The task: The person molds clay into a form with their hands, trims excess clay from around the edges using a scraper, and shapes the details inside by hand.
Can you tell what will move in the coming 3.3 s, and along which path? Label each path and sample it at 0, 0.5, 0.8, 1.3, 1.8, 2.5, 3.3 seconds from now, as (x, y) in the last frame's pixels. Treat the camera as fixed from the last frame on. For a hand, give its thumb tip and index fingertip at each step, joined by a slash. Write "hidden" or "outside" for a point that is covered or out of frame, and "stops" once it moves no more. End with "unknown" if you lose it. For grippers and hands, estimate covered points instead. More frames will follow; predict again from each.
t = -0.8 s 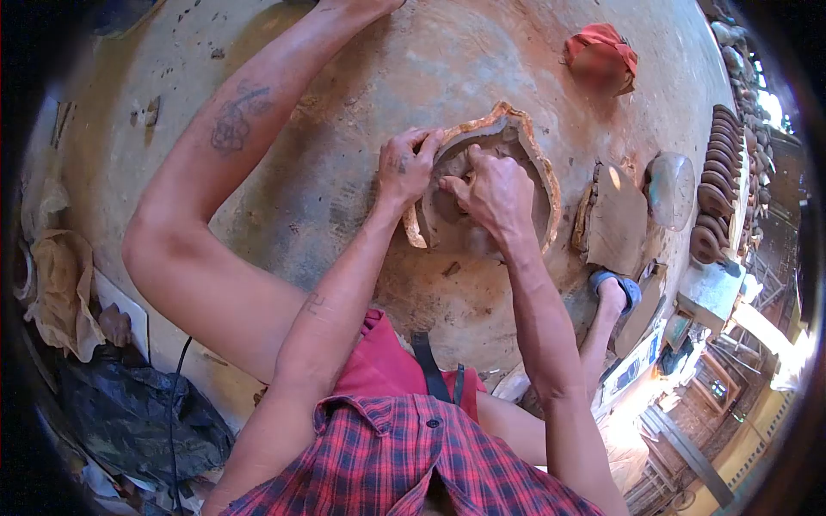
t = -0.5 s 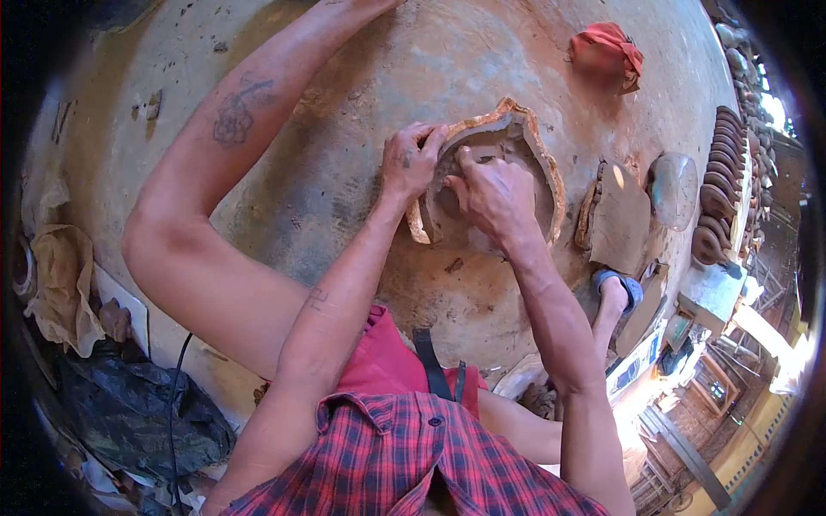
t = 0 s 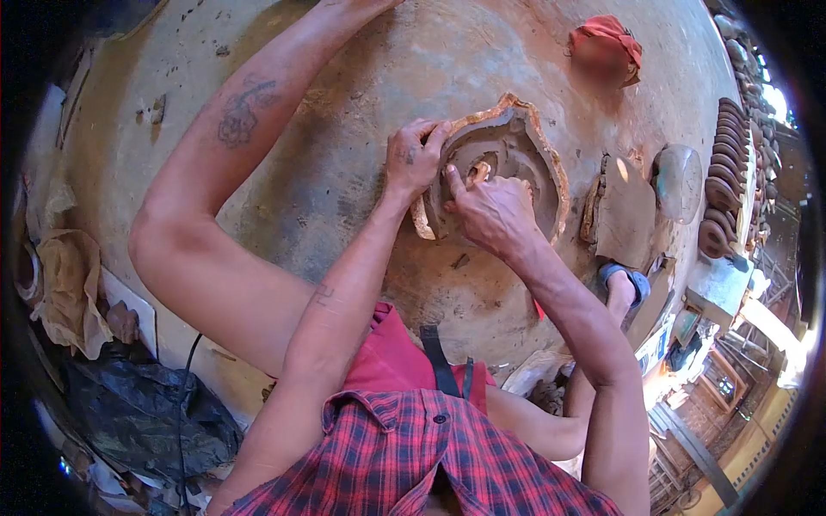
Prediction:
right hand: (453, 204)/(455, 165) (476, 189)/(477, 144) (466, 241)/(451, 175) (484, 246)/(450, 189) (471, 218)/(543, 182) (486, 224)/(508, 126) (448, 237)/(507, 197)

